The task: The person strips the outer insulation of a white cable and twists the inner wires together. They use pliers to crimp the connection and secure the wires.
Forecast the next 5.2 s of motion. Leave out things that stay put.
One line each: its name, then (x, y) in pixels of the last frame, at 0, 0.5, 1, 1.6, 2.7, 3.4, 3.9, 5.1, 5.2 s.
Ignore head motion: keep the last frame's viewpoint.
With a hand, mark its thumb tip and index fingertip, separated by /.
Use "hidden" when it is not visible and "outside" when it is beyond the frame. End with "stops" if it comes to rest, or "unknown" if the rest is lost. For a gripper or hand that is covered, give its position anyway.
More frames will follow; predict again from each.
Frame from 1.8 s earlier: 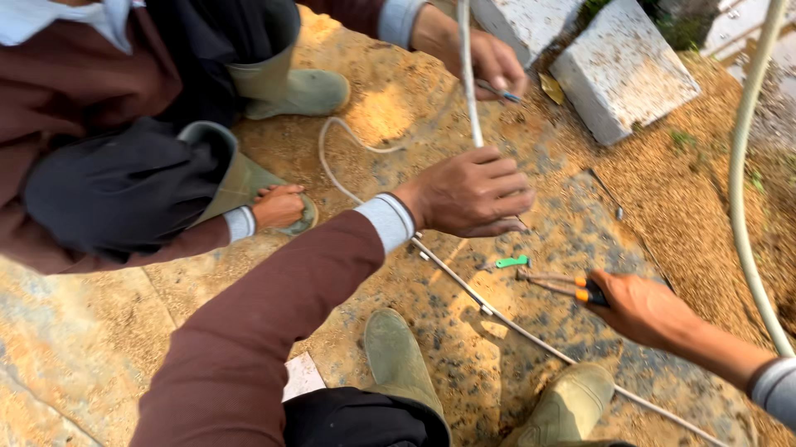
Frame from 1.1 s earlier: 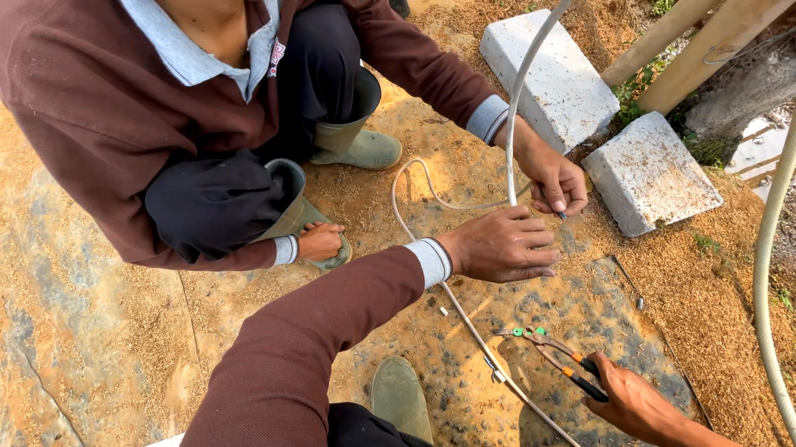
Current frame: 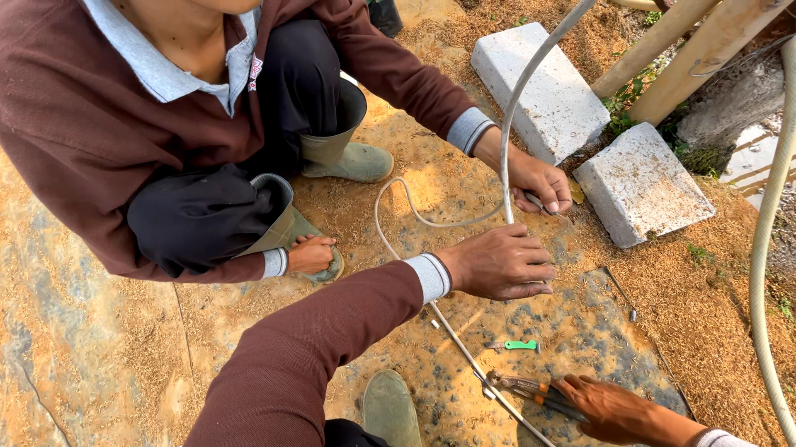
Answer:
white cable: (506, 124) (506, 125) (500, 126) (466, 135) (461, 124) (495, 135) (542, 128) (506, 109) (507, 111)
long beige-gray cable: (381, 192) (381, 192) (381, 192) (381, 192) (440, 191) (440, 193) (405, 198) (425, 186) (425, 192)
left hand: (547, 295)/(541, 276) (544, 295)/(535, 277) (545, 291)/(542, 272) (526, 273)/(545, 258) (577, 289)/(599, 262) (584, 358)/(626, 342) (621, 339)/(689, 339) (581, 284)/(615, 255) (570, 259)/(595, 235)
right hand: (578, 421)/(558, 375) (561, 376)/(546, 352) (555, 346)/(544, 330) (534, 257)/(527, 235) (590, 192)/(563, 189) (612, 167)/(591, 176) (609, 205)/(598, 206) (643, 226)/(642, 210) (652, 203)/(663, 190)

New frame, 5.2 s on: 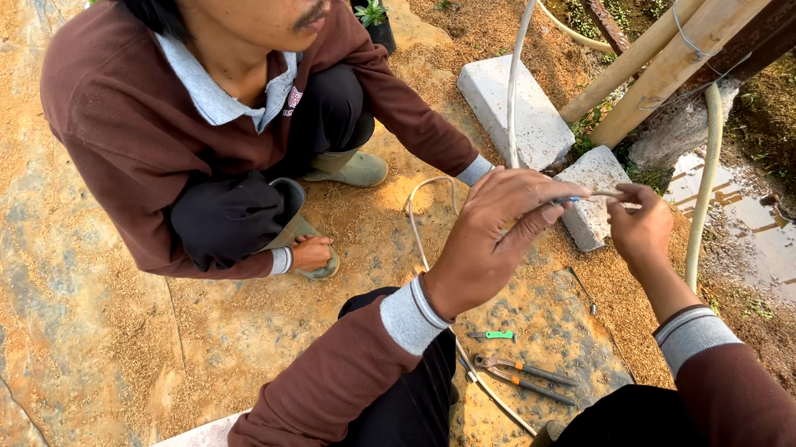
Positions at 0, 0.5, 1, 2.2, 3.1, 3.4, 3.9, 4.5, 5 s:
white cable: (511, 93) (512, 97) (540, 107) (528, 99) (538, 90) (567, 76) (584, 72) (576, 74) (591, 78)
long beige-gray cable: (415, 187) (421, 190) (442, 188) (417, 185) (405, 182) (415, 180) (431, 182) (428, 189) (435, 190)
left hand: (559, 215)/(579, 194) (569, 226)/(583, 205) (582, 246)/(595, 228) (594, 234)/(601, 215) (614, 244)/(628, 222) (623, 239)/(636, 219) (622, 227)/(654, 215) (616, 225)/(646, 213) (605, 222)/(631, 215)
right hand: (612, 202)/(621, 191) (618, 184)/(611, 168) (581, 179)/(581, 173) (603, 232)/(605, 231) (599, 237)/(602, 229) (600, 238)/(592, 235) (594, 235)/(588, 242) (594, 239)/(586, 229) (588, 248)/(573, 248)

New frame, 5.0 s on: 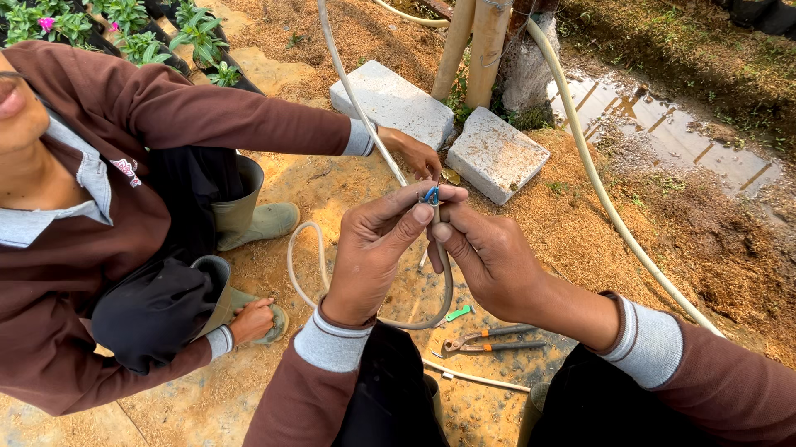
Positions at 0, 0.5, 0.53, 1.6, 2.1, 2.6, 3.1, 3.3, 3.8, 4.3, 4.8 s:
white cable: (352, 99) (347, 105) (347, 105) (348, 111) (345, 112) (369, 114) (361, 117) (363, 118) (352, 125) (351, 136) (349, 143)
long beige-gray cable: (295, 236) (292, 237) (292, 237) (301, 223) (296, 222) (315, 214) (313, 212) (318, 211) (299, 215) (290, 216) (281, 216)
left hand: (425, 208)/(449, 191) (428, 213)/(448, 186) (429, 214)/(448, 184) (435, 209)/(449, 194) (431, 210)/(444, 197) (425, 209)/(441, 201) (424, 211)/(443, 201) (422, 210)/(443, 201) (426, 209)/(439, 208) (447, 223)/(454, 217) (452, 229)/(455, 213)
right hand: (435, 231)/(430, 235) (435, 232)/(436, 242) (435, 231)/(437, 241) (432, 231)/(428, 218) (429, 231)/(427, 228) (429, 228)/(425, 223) (432, 230)/(433, 229) (434, 231)/(434, 226) (471, 197)/(475, 192) (469, 212)/(468, 201) (469, 210)/(477, 206)

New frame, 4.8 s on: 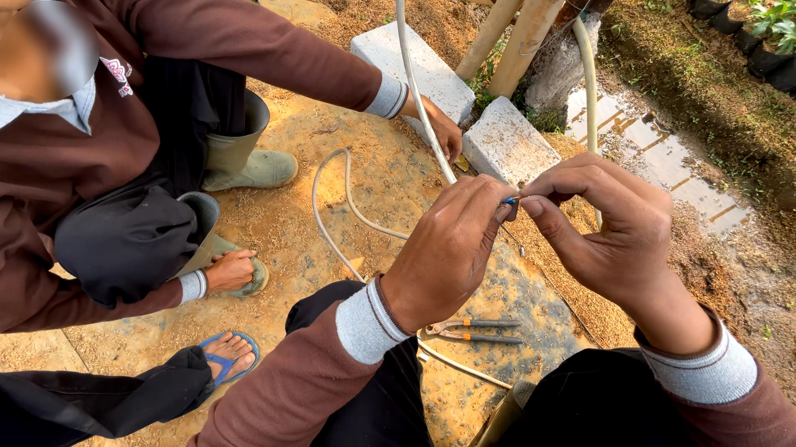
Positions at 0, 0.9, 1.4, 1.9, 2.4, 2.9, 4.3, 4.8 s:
white cable: (415, 97) (410, 105) (401, 105) (404, 107) (428, 102) (404, 110) (418, 120) (405, 122)
left hand: (508, 211)/(514, 195) (514, 226)/(527, 193) (518, 229)/(524, 199) (512, 226)/(523, 205) (510, 225)/(521, 201) (519, 241)/(526, 214) (518, 261)/(530, 233) (512, 267)/(521, 241)
right hand: (527, 195)/(536, 192) (533, 201)/(542, 191) (530, 201)/(540, 195) (532, 210)/(542, 215) (527, 203)/(534, 200) (535, 218)/(537, 203) (532, 243)/(522, 223) (532, 248)/(522, 221)

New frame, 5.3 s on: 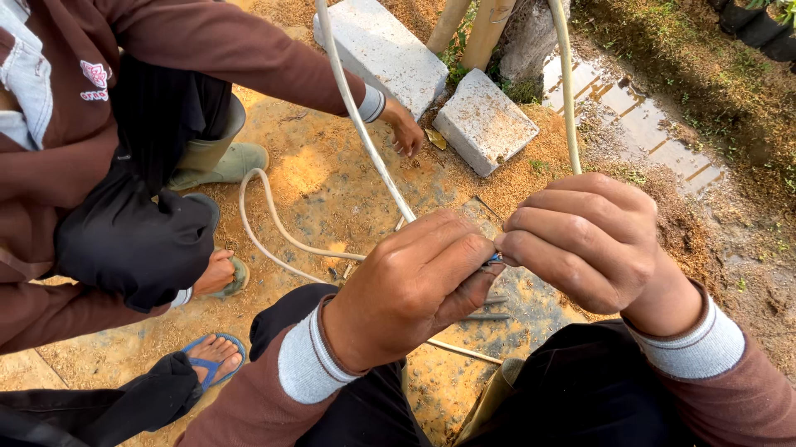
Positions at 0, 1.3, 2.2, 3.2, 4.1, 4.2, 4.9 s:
white cable: (352, 112) (367, 50) (351, 71) (366, 70) (356, 83) (355, 86) (357, 99)
long beige-gray cable: (245, 181) (307, 148) (327, 134) (312, 140) (273, 150) stops
left hand: (502, 274)/(493, 251) (503, 255)/(513, 226) (480, 263)/(459, 242) (481, 274)/(457, 250) (479, 275)/(454, 251) (481, 278)/(460, 254) (491, 295)/(472, 274)
right hand: (508, 248)/(503, 230) (474, 241)/(481, 219) (475, 245)/(474, 225) (469, 252)/(468, 235) (509, 243)/(520, 234) (514, 248)/(510, 239) (505, 289)/(486, 260)

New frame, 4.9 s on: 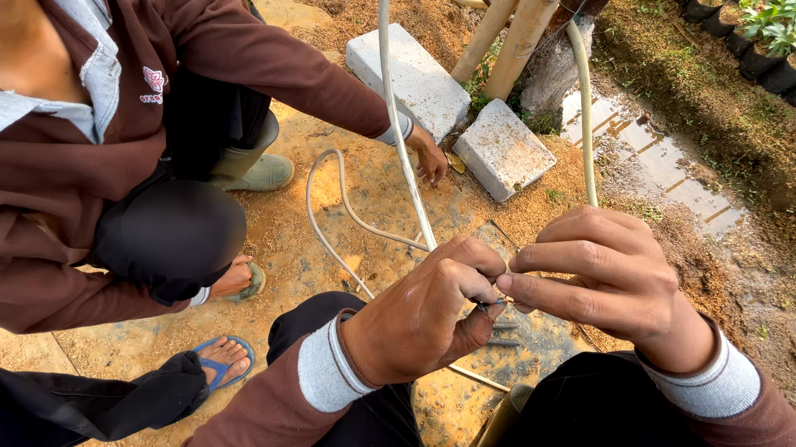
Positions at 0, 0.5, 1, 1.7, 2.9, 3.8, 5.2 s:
white cable: (396, 127) (388, 131) (365, 123) (369, 124) (376, 134) (395, 128) (370, 155)
long beige-gray cable: (315, 164) (316, 166) (306, 164) (326, 146) (319, 156) (402, 153) (329, 156)
left hand: (504, 314)/(489, 293) (491, 303)/(478, 290) (492, 268)/(478, 261) (492, 275)/(480, 267) (498, 299)/(482, 288) (488, 281)/(505, 250) (492, 283)/(508, 235)
right hand: (518, 310)/(503, 280) (513, 296)/(506, 272) (497, 269)/(513, 257) (501, 271)/(528, 288) (515, 294)/(502, 276) (513, 279)/(513, 258) (518, 260)/(533, 246)

